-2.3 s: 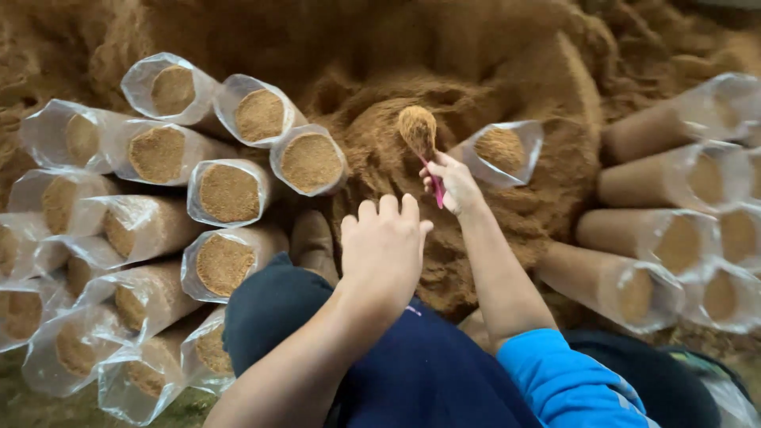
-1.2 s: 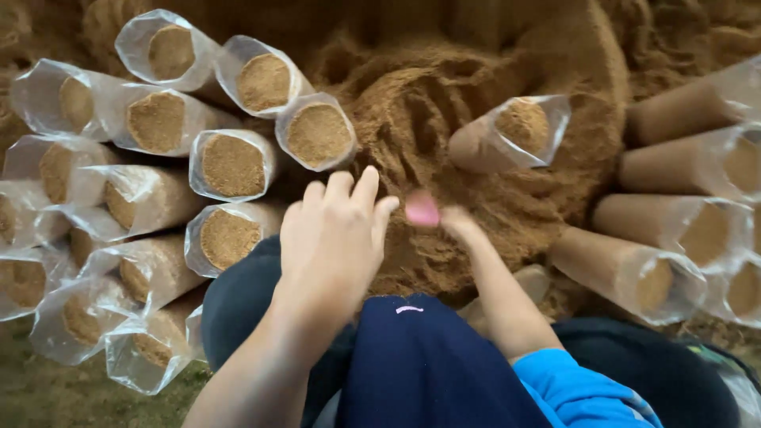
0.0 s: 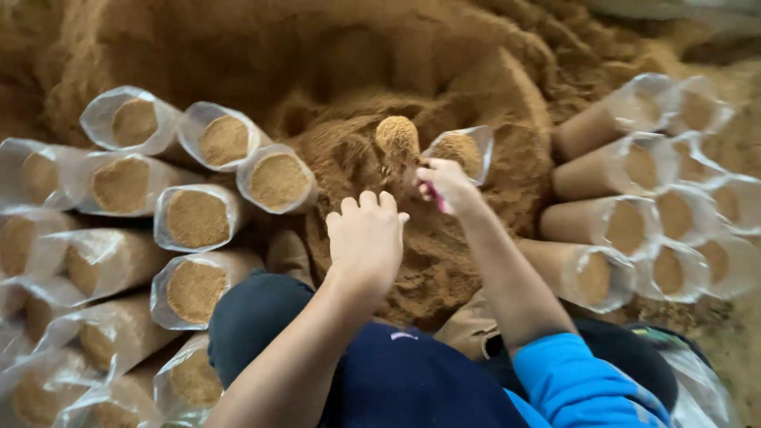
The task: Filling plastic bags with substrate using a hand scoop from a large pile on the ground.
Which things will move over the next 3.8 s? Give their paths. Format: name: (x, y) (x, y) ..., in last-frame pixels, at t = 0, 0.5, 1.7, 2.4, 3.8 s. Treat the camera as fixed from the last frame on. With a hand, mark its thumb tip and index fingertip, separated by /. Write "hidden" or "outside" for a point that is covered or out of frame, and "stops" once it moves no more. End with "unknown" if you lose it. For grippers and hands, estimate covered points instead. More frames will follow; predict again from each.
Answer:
pink plastic scoop: (403, 146) (480, 151) (480, 144) (455, 241) (430, 265)
clear plastic bag of substrate: (457, 158) (457, 158) (449, 172) (428, 269) (432, 275)
left hand: (404, 218)/(381, 197) (412, 219)/(388, 206) (427, 167)/(424, 176) (406, 266)/(404, 252) (411, 278)/(412, 242)
right hand: (421, 169)/(421, 161) (491, 186)/(494, 171) (474, 176)/(479, 176) (450, 273)/(456, 268) (452, 283)/(450, 265)

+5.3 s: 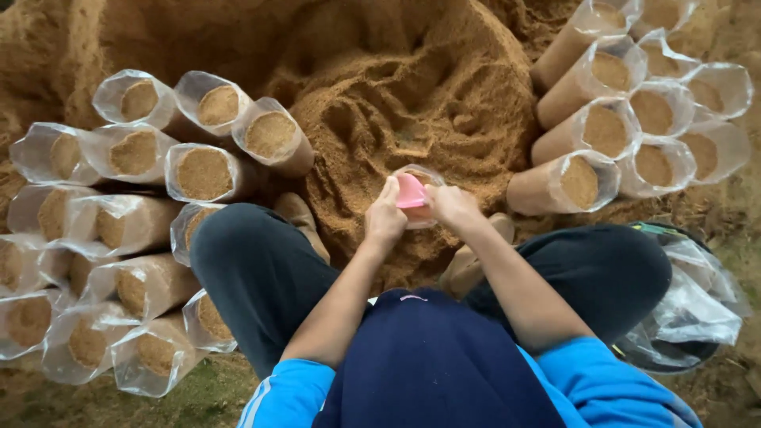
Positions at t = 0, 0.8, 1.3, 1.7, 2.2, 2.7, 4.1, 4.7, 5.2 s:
pink plastic scoop: (411, 193) (420, 191) (433, 155) (418, 208) (425, 197) (425, 200) (423, 209) (414, 189) (414, 205)
left hand: (394, 213)/(395, 179) (395, 212)/(399, 175) (398, 215)/(400, 177) (396, 214)/(398, 174) (402, 212)/(397, 174) (405, 209)/(391, 165) (396, 195)/(390, 183) stops
right hand: (424, 201)/(426, 203) (441, 203)/(442, 201) (434, 181)/(445, 177) (429, 204)/(431, 201) (448, 196)/(446, 189) (436, 223)/(439, 200) (439, 215)/(440, 200) (429, 195)/(443, 201) (426, 214)/(421, 203)

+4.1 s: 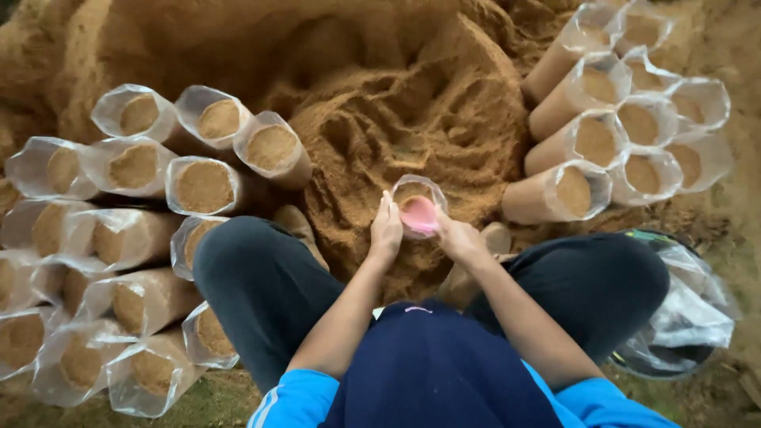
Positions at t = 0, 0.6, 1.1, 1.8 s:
pink plastic scoop: (420, 215) (411, 196) (411, 211) (426, 210)
left hand: (393, 202)/(386, 191) (392, 202)/(385, 191) (394, 199)/(387, 188) (415, 231)/(424, 223)
right hand: (436, 221)/(436, 207) (426, 201)/(439, 208) (424, 220)/(418, 209) (441, 216)/(431, 206)

